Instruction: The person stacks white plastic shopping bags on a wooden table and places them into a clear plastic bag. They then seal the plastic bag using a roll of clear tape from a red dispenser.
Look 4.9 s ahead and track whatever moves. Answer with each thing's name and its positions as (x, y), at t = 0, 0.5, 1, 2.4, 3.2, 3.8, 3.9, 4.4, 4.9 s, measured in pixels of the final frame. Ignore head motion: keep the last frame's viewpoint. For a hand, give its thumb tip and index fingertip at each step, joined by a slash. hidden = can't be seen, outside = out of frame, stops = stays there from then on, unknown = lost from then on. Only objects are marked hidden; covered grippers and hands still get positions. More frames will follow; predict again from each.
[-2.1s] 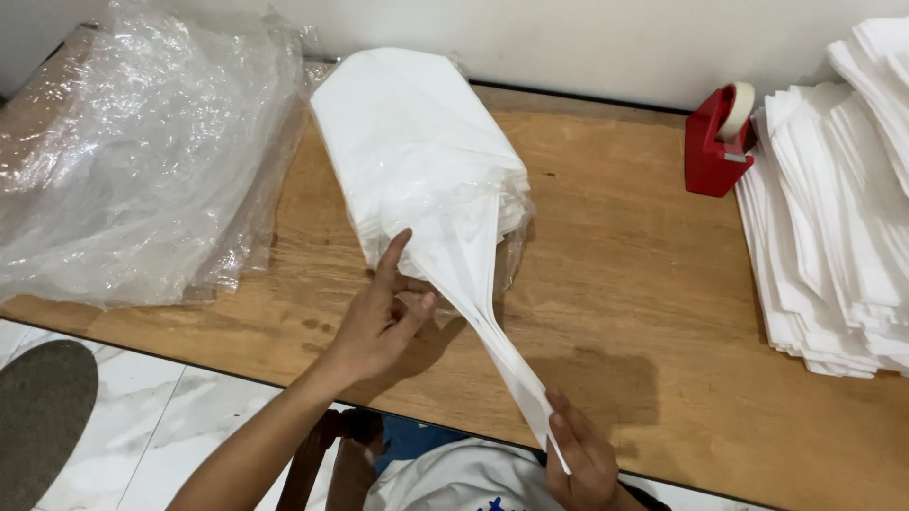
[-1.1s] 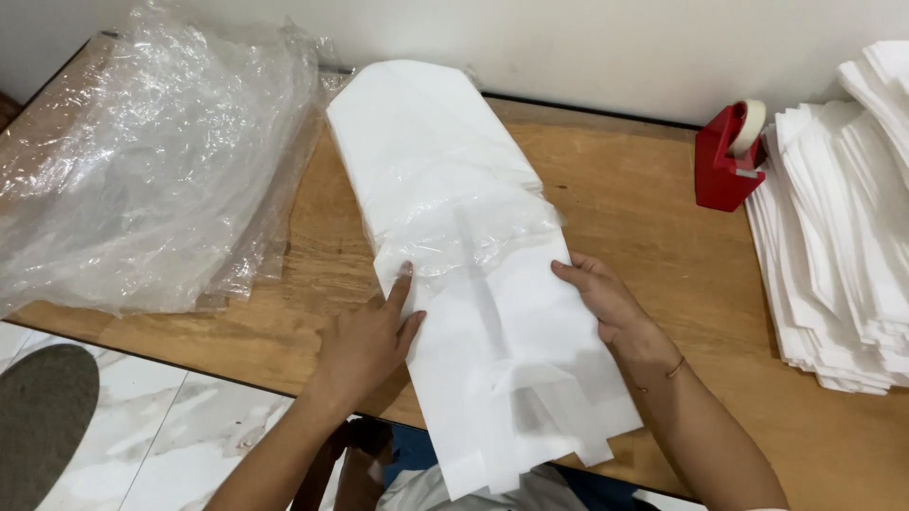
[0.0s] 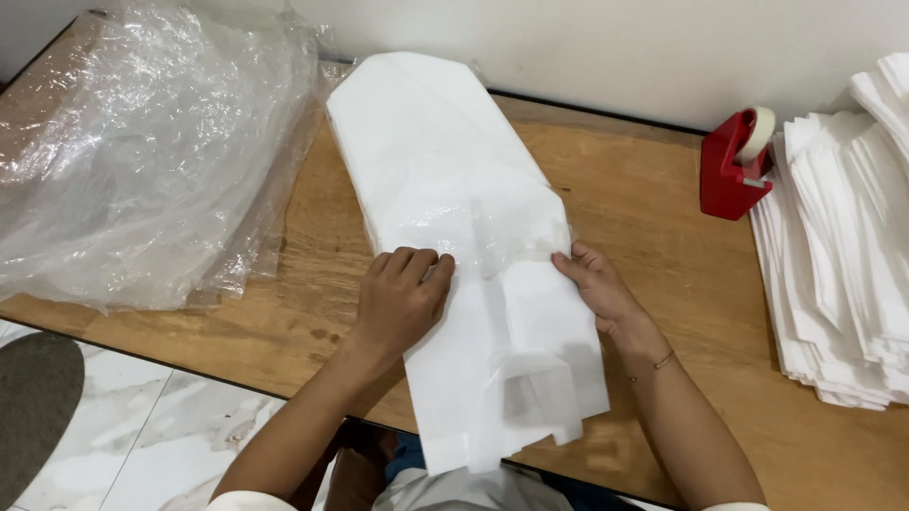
small bunch of white shopping bags: (490, 301) (497, 294) (495, 282) (486, 284) (472, 265) (491, 271) (481, 267) (494, 269) (458, 246)
left hand: (446, 265)/(447, 266) (452, 275)/(460, 269) (421, 331)/(389, 311) (463, 382)/(465, 375) (396, 133)/(406, 132) (418, 154)/(412, 134) (418, 152)/(415, 137) (414, 151)/(409, 130) (408, 149)/(404, 124)
right hand: (554, 256)/(552, 254) (554, 244)/(553, 235) (560, 228)/(549, 227) (562, 261)/(552, 250) (539, 240)/(541, 229) (565, 252)/(571, 241) (554, 252)/(561, 238) (580, 250)/(588, 240) (505, 196)/(514, 181)

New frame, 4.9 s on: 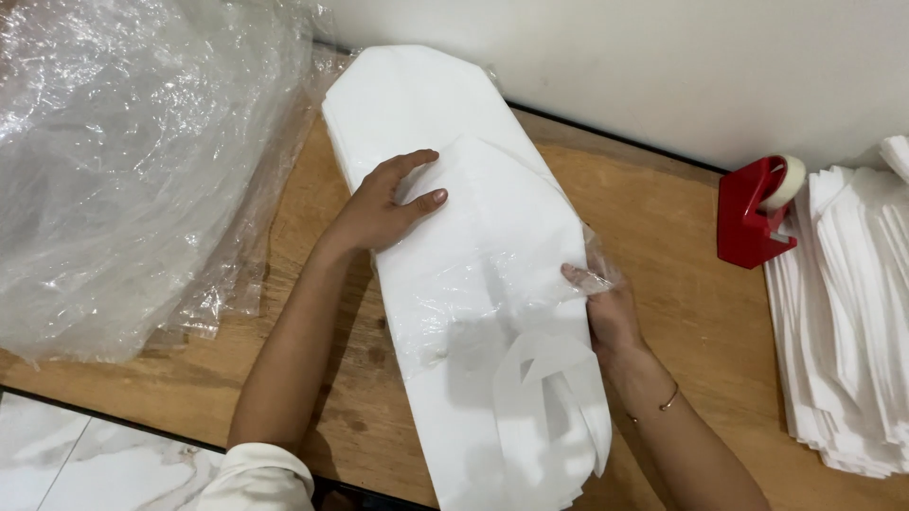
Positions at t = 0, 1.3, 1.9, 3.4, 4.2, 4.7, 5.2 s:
small bunch of white shopping bags: (494, 312) (514, 329) (500, 322) (496, 278) (498, 268) (496, 250) (482, 220)
clear plastic bag with a stack of white bags: (447, 173) (455, 178) (453, 180) (461, 189) (469, 212) stops
left hand: (443, 195)/(434, 159) (417, 169)/(434, 170) (426, 180)/(429, 166) (486, 381)/(511, 306) (497, 331)/(496, 342) (495, 337)/(501, 349) (496, 354)/(505, 354)
right hand: (556, 262)/(562, 239) (597, 287)/(591, 275) (561, 260)/(556, 256) (631, 325)/(612, 299) (599, 360)/(609, 313) (613, 337)/(598, 323) (531, 302)/(530, 299)

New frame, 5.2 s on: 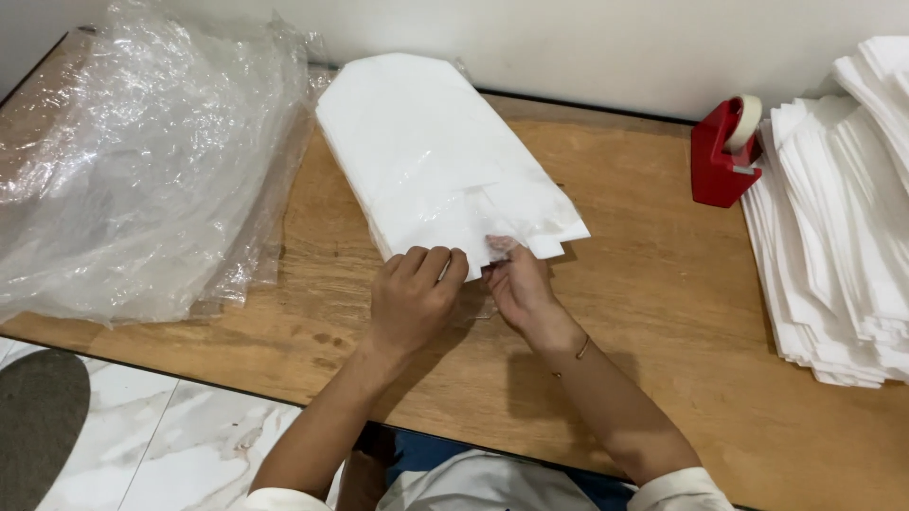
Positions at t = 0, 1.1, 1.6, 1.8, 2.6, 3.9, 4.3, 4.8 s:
small bunch of white shopping bags: (440, 168) (424, 146) (422, 143) (419, 140) hidden hidden hidden hidden
clear plastic bag with a stack of white bags: (435, 170) (431, 171) (430, 166) (429, 163) (428, 173) (584, 222) (595, 223) (589, 229)
left hand: (447, 260)/(456, 261) (450, 268)/(460, 265) (454, 268)/(459, 268) (455, 271)/(460, 267) (412, 271)/(341, 210) (513, 298)/(522, 274) (537, 338)/(542, 330) (601, 361)/(608, 351)
right hand: (491, 234)/(493, 234) (458, 195)/(458, 206) (447, 267)/(448, 220) (442, 271)/(446, 218) (537, 193)/(532, 168) (646, 322)/(680, 311) (532, 335)/(532, 307) (524, 324)/(533, 291)

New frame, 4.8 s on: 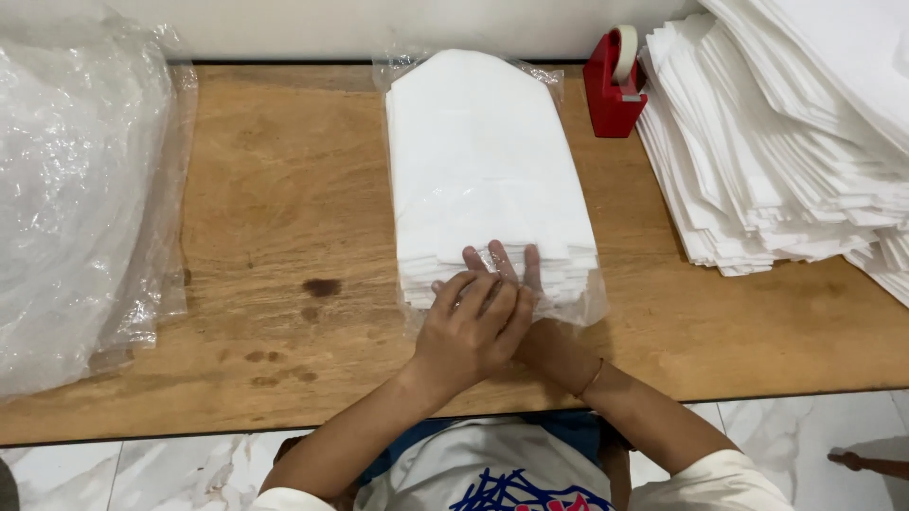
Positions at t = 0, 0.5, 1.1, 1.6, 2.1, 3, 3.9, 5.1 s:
clear plastic bag with a stack of white bags: (489, 182) (488, 180) (487, 179) (482, 182) (485, 173) (482, 170) (479, 169) (476, 163)
left hand: (521, 308)/(527, 296) (527, 316)/(526, 312) (507, 318)/(509, 317) (504, 313)/(508, 306) (503, 309)/(507, 306) (497, 309)/(500, 299) (493, 310)/(497, 296) (485, 301)/(492, 284)
right hand: (452, 291)/(453, 256) (447, 293)/(429, 253) (479, 276)/(460, 242) (466, 269)/(478, 225) (525, 316)/(530, 258) (485, 347)/(503, 353) (473, 332)/(489, 334) (492, 315)/(507, 314)

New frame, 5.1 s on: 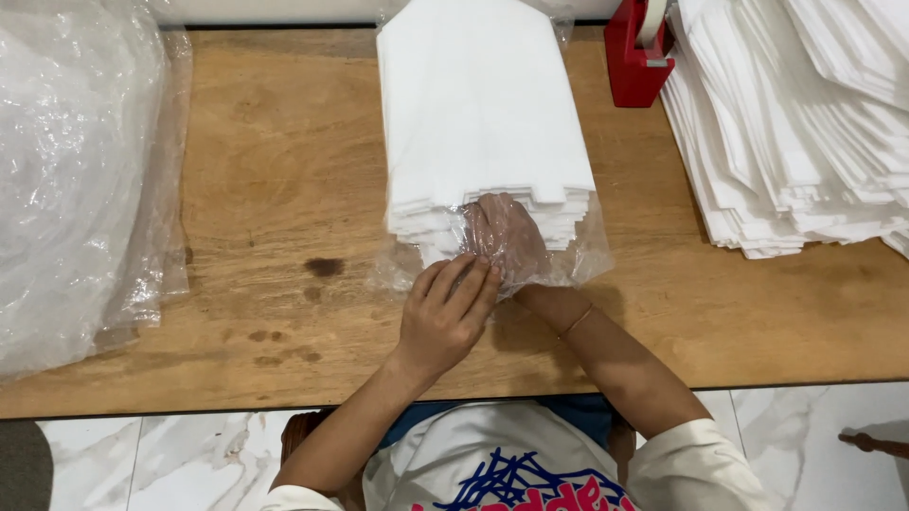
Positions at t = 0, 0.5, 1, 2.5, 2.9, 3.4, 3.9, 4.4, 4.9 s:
left hand: (491, 289)/(498, 271) (492, 288)/(497, 278) (492, 289)/(498, 279) (488, 284)/(496, 277) (492, 292)/(498, 286) (489, 288)/(495, 280) (491, 297)/(497, 289) (493, 296)/(497, 289) (491, 302)/(492, 306)
right hand: (501, 296)/(517, 295) (467, 316)/(492, 316) (500, 310)/(510, 305) (480, 264)/(482, 255) (484, 239)/(491, 225) (451, 233)/(468, 205) (502, 302)/(507, 309) (489, 285)/(493, 264) (461, 229)/(462, 211)

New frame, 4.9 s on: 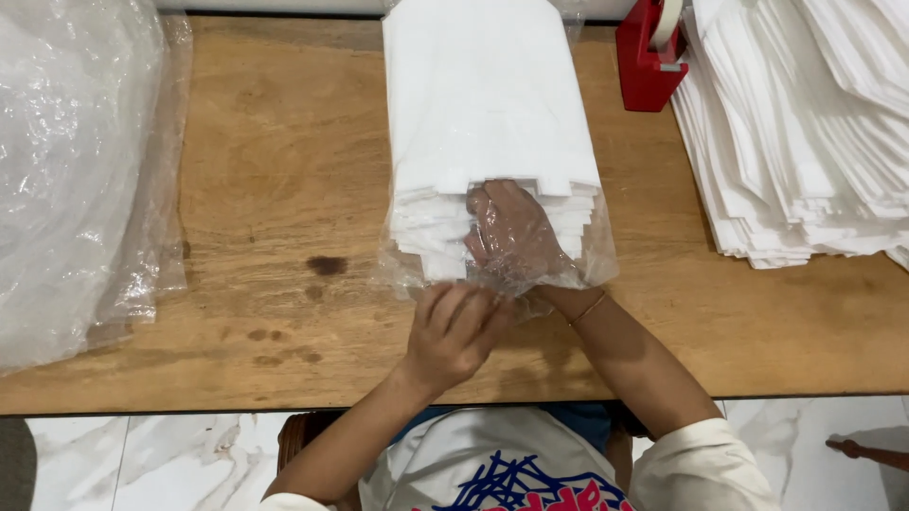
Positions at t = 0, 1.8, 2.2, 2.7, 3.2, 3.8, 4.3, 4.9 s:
left hand: (505, 304)/(505, 307) (455, 245)/(472, 215) (413, 225)/(471, 200) (495, 249)/(490, 239) (492, 231)/(487, 228) (491, 252)/(489, 239) (366, 182)/(367, 161) outside
right hand: (472, 227)/(474, 210) (489, 269)/(483, 233) (496, 266)/(493, 231) (487, 219)/(487, 198) (486, 245)/(495, 242) (472, 247)/(480, 181) (473, 277)/(483, 199) (593, 14)/(571, 14)

